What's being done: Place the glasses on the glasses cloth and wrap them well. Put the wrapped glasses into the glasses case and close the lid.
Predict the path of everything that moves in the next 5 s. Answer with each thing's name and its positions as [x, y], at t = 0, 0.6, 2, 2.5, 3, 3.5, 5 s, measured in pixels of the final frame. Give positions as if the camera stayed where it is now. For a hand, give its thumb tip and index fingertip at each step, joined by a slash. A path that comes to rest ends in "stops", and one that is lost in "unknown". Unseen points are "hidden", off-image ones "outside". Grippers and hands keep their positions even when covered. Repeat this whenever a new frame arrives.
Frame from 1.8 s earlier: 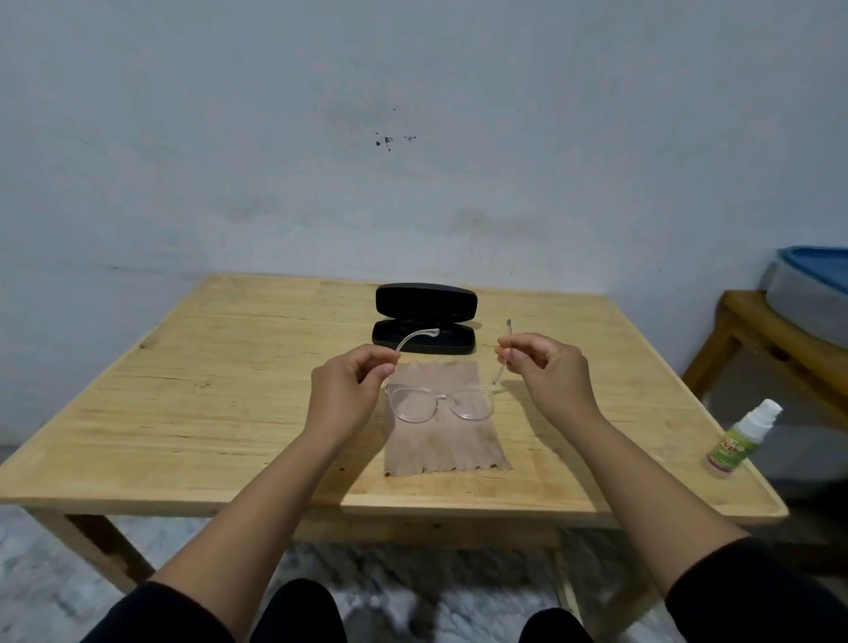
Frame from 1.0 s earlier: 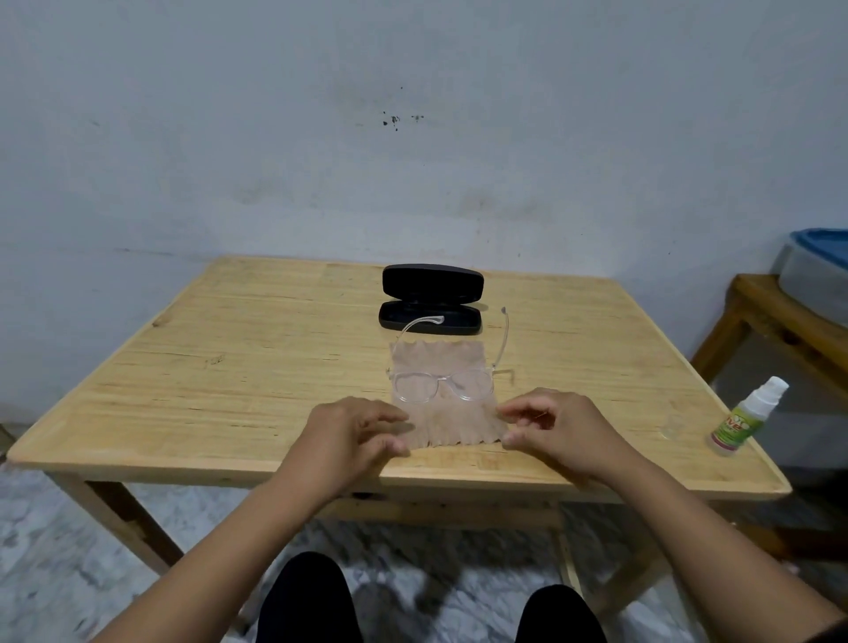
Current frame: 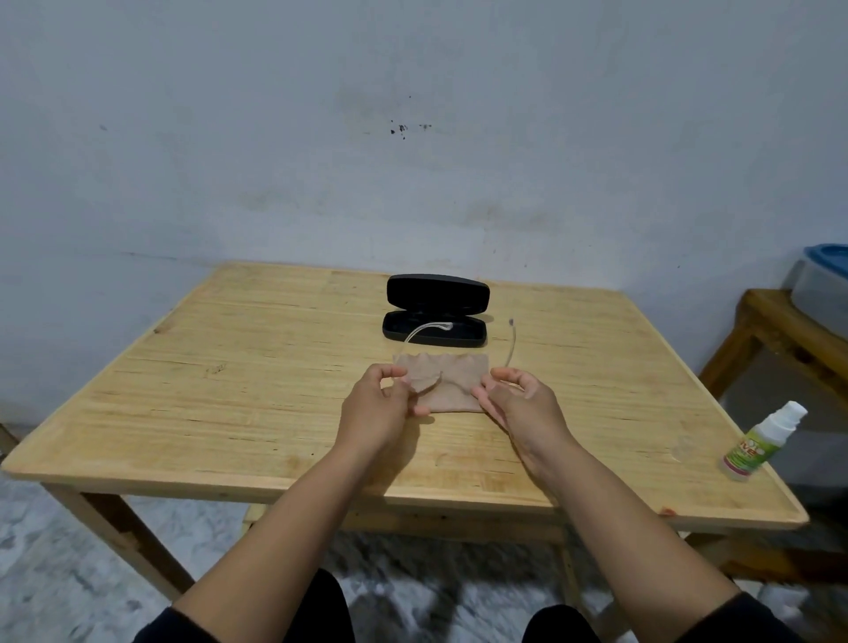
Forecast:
clear-framed glasses: [445, 378] [446, 363] [443, 365] [447, 373] [442, 363] [434, 297] [433, 318]
beige glasses cloth: [444, 384] [446, 388] [446, 390] [449, 395] [444, 384] [437, 315] [434, 328]
left hand: [407, 373]/[409, 368] [397, 349]/[393, 343] [396, 364]/[402, 359] [413, 370]/[423, 360] [407, 360]/[414, 354] [399, 294]/[408, 292] [401, 338]/[383, 308]
right hand: [484, 384]/[487, 370] [496, 357]/[493, 350] [485, 373]/[481, 362] [490, 367]/[484, 363] [479, 371]/[473, 358] [470, 305]/[465, 295] [481, 284]/[480, 281]

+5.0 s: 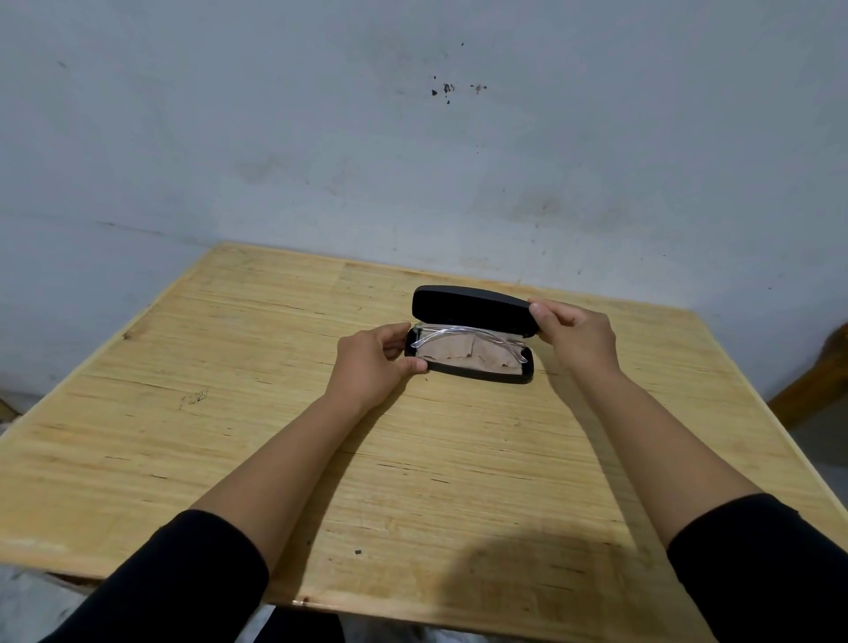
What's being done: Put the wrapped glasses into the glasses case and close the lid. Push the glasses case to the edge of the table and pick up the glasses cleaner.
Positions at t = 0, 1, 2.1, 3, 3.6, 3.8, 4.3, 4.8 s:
black glasses case: [473, 334] [470, 346] [470, 283] [469, 276] [472, 284] stops
left hand: [427, 368]/[407, 324] [421, 361]/[411, 313] [428, 287]/[416, 262] [439, 287]/[423, 270] [487, 277]/[461, 269] [564, 285]/[530, 274] [796, 490]/[756, 425] [761, 568]/[721, 518]
right hand: [534, 306]/[531, 300] [533, 351]/[531, 333] [510, 297]/[520, 273] [505, 309]/[521, 278] [567, 323]/[586, 297] [654, 333]/[679, 295] outside outside

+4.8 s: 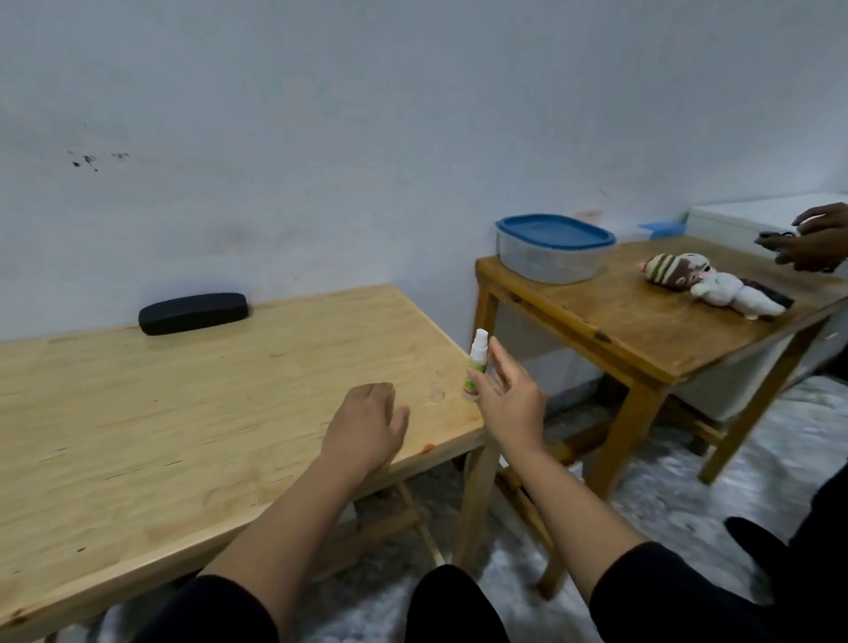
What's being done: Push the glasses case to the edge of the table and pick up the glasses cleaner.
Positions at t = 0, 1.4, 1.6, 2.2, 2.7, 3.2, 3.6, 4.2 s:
green-labelled spray bottle: [476, 367] [473, 366] [472, 365] [472, 367] [463, 368] [370, 331] [294, 298] [266, 283]
clear bottle cap: [436, 390] [477, 334] [475, 337] [476, 338] [469, 339] [371, 300] [289, 270] [259, 260]
left hand: [406, 399]/[390, 387] [483, 335]/[477, 313] [455, 360]/[450, 341] [440, 385]/[436, 375] [434, 381]/[431, 369] [272, 356]/[262, 349] [243, 354]/[228, 342] [239, 354]/[226, 338]
right hand: [469, 376]/[491, 339] [474, 373]/[493, 320] [471, 374]/[478, 325] [469, 372]/[474, 330] [461, 376]/[472, 329] [368, 333]/[375, 288] [294, 297]/[291, 261] [267, 281]/[258, 253]

